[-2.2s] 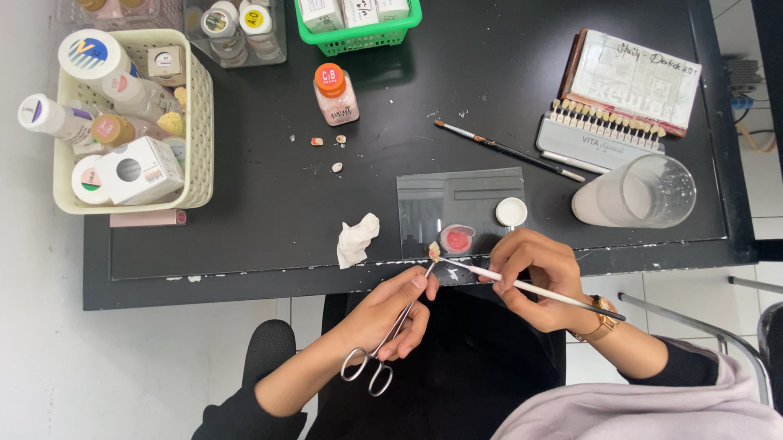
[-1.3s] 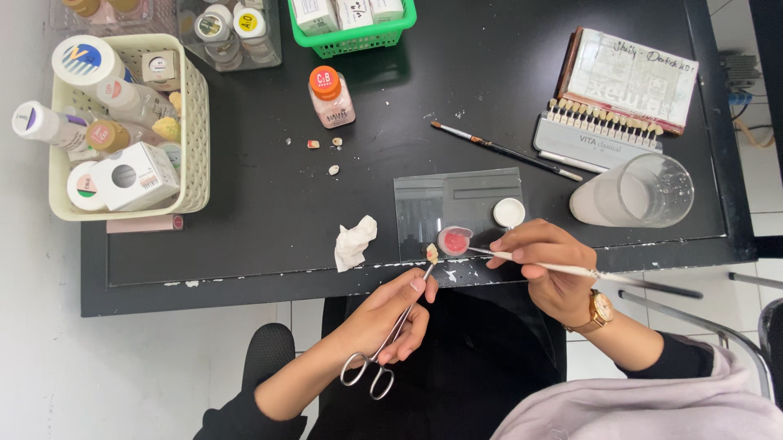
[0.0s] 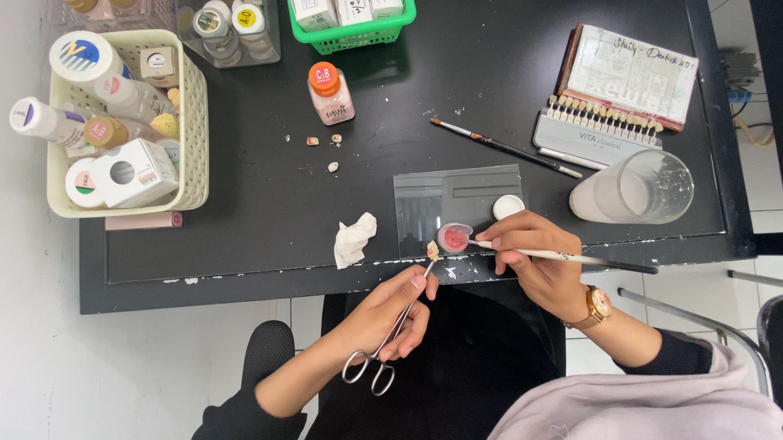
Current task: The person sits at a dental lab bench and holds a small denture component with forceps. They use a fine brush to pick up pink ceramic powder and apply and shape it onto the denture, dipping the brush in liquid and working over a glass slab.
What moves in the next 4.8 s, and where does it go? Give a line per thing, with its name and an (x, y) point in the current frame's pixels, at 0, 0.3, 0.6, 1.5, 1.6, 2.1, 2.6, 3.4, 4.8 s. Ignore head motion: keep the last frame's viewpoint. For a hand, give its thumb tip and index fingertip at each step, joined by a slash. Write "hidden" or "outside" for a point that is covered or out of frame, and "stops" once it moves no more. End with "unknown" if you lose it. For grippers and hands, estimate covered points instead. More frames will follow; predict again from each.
white-handled fine brush: (560, 255) (556, 234) (553, 239) (545, 247) (545, 247) (544, 247) (545, 250) (547, 254) (579, 241)
right hand: (505, 254)/(497, 242) (520, 238)/(507, 233) (520, 252)/(510, 242) (503, 254)/(493, 246) (504, 254)/(493, 246) (500, 256)/(492, 247) (501, 257)/(491, 247) (504, 261)/(494, 252) (538, 246)/(522, 233)

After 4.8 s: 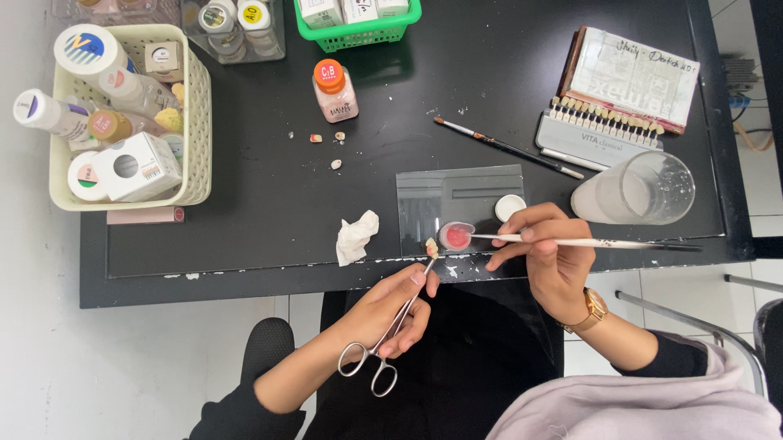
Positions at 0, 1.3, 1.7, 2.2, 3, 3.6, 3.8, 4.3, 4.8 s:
white-handled fine brush: (580, 242) (539, 238) (540, 238) (541, 238) (556, 238) (564, 248) (560, 251) (555, 235) (542, 233)
right hand: (539, 246)/(523, 233) (501, 246)/(493, 242) (502, 245)/(494, 241) (502, 246)/(494, 242) (523, 245)/(514, 237) (520, 248)/(507, 235) (513, 252)/(502, 240) (511, 241)/(500, 235) (512, 239)/(504, 234)

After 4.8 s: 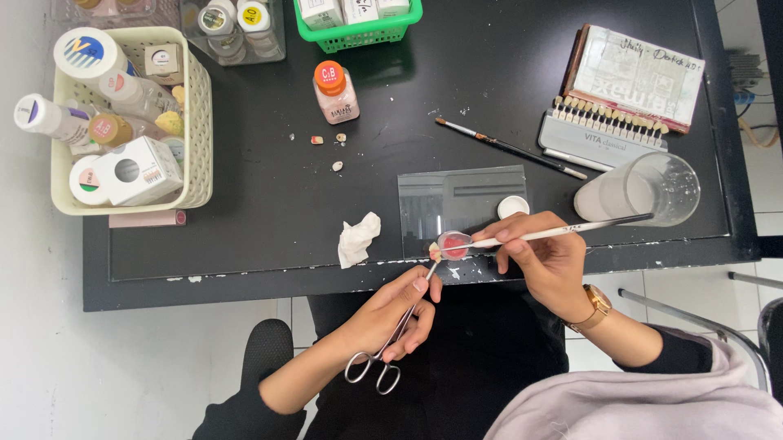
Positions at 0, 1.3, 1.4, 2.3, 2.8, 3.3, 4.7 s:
small denture piece: (434, 252) (436, 251) (436, 251) (434, 249) (431, 248) (429, 248) (402, 242)
white-handled fine brush: (544, 233) (543, 243) (543, 243) (557, 232) (543, 224) (565, 241) (689, 182)
small pot of pink ceramic: (454, 246) (454, 246) (454, 246) (454, 246) (454, 246) (454, 246) (447, 229)
left hand: (419, 274)/(434, 299) (420, 274)/(435, 298) (420, 274)/(435, 299) (419, 271)/(437, 297) (417, 268)/(436, 297) (413, 268)/(434, 296) (400, 274)/(423, 288)
right hand: (514, 240)/(506, 235) (505, 248)/(498, 244) (506, 248)/(498, 244) (519, 241)/(510, 235) (516, 234)/(525, 221) (540, 240)/(553, 229) (643, 188)/(651, 181)

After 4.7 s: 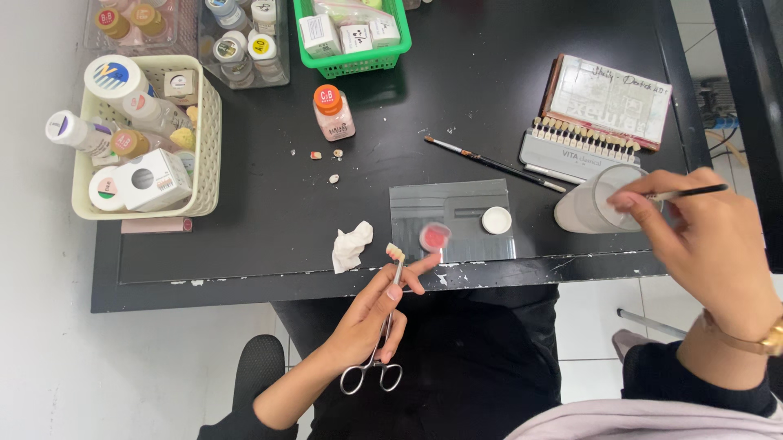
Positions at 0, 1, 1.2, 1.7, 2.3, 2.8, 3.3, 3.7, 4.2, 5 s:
steel forceps: (384, 325) (337, 312) (338, 310) (346, 316) (360, 318) (409, 313) (395, 317) (400, 319) (406, 322) (437, 316)
small denture piece: (394, 252) (315, 234) (319, 234) (344, 238) (340, 249) (418, 240) (392, 257) (388, 244) (401, 246) (450, 246)
white-handled fine brush: (661, 196) (448, 289) (437, 287) (441, 282) (542, 283) (515, 275) (515, 258) (475, 221) (491, 224) (546, 301)
small pot of pink ceramic: (434, 237) (436, 220) stops
crumpled white tissue: (351, 247) (364, 249) (365, 247) (368, 245) (362, 247) stops
left hand: (392, 282)/(414, 297) (326, 263)/(351, 266) (329, 263)/(356, 266) (348, 268)/(368, 271) (359, 275)/(383, 274) (419, 267)/(431, 290) (403, 284)/(413, 290) (394, 276)/(411, 287) (404, 277)/(418, 294) (450, 278)/(456, 290)
right hand: (620, 201)/(627, 195) (451, 304)/(436, 286) (438, 306)/(421, 283) (437, 301)/(426, 272) (526, 288)/(528, 277) (501, 273)/(513, 262) (493, 266)/(499, 252) (432, 258)/(466, 223) (459, 259)/(484, 232) (503, 282)/(507, 275)

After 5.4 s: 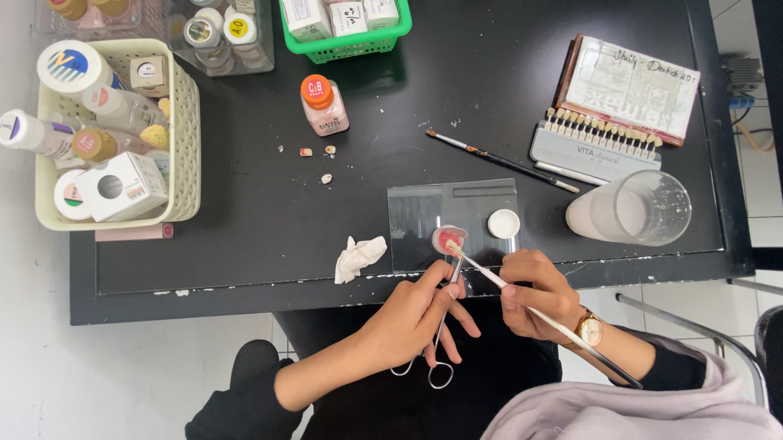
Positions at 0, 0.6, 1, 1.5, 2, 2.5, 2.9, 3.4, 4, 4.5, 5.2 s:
white-handled fine brush: (548, 319) (549, 317) (549, 317) (567, 304) (560, 308) stops
left hand: (454, 284)/(460, 289) (452, 284)/(458, 291) (453, 284)/(459, 291) (447, 280)/(455, 289) (441, 289)/(448, 301) stops
right hand: (503, 291)/(509, 287) (502, 289)/(510, 284) (501, 289)/(508, 285) (525, 287)/(537, 280) (509, 287)/(534, 284) (497, 286)/(516, 285) stops

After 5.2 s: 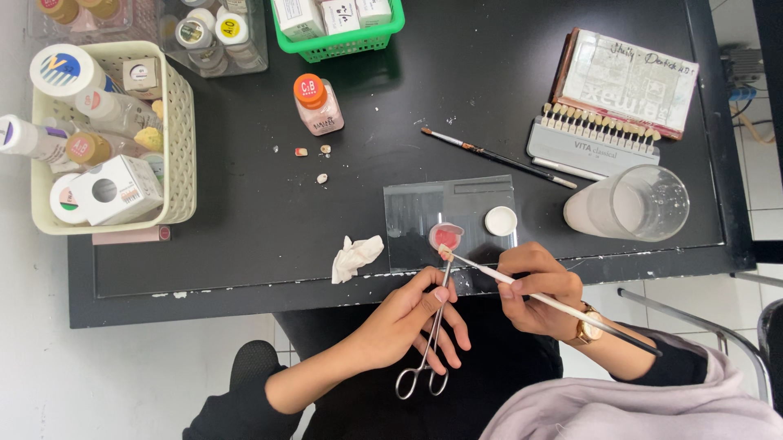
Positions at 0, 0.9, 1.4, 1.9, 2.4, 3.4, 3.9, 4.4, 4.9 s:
white-handled fine brush: (555, 304) (556, 304) (552, 307) (567, 298) (563, 288) (552, 303) stops
right hand: (500, 285)/(517, 283) (500, 285)/(516, 283) (497, 287)/(513, 285) (508, 275)/(527, 272) (509, 269)/(529, 264) (499, 285)/(516, 281) stops

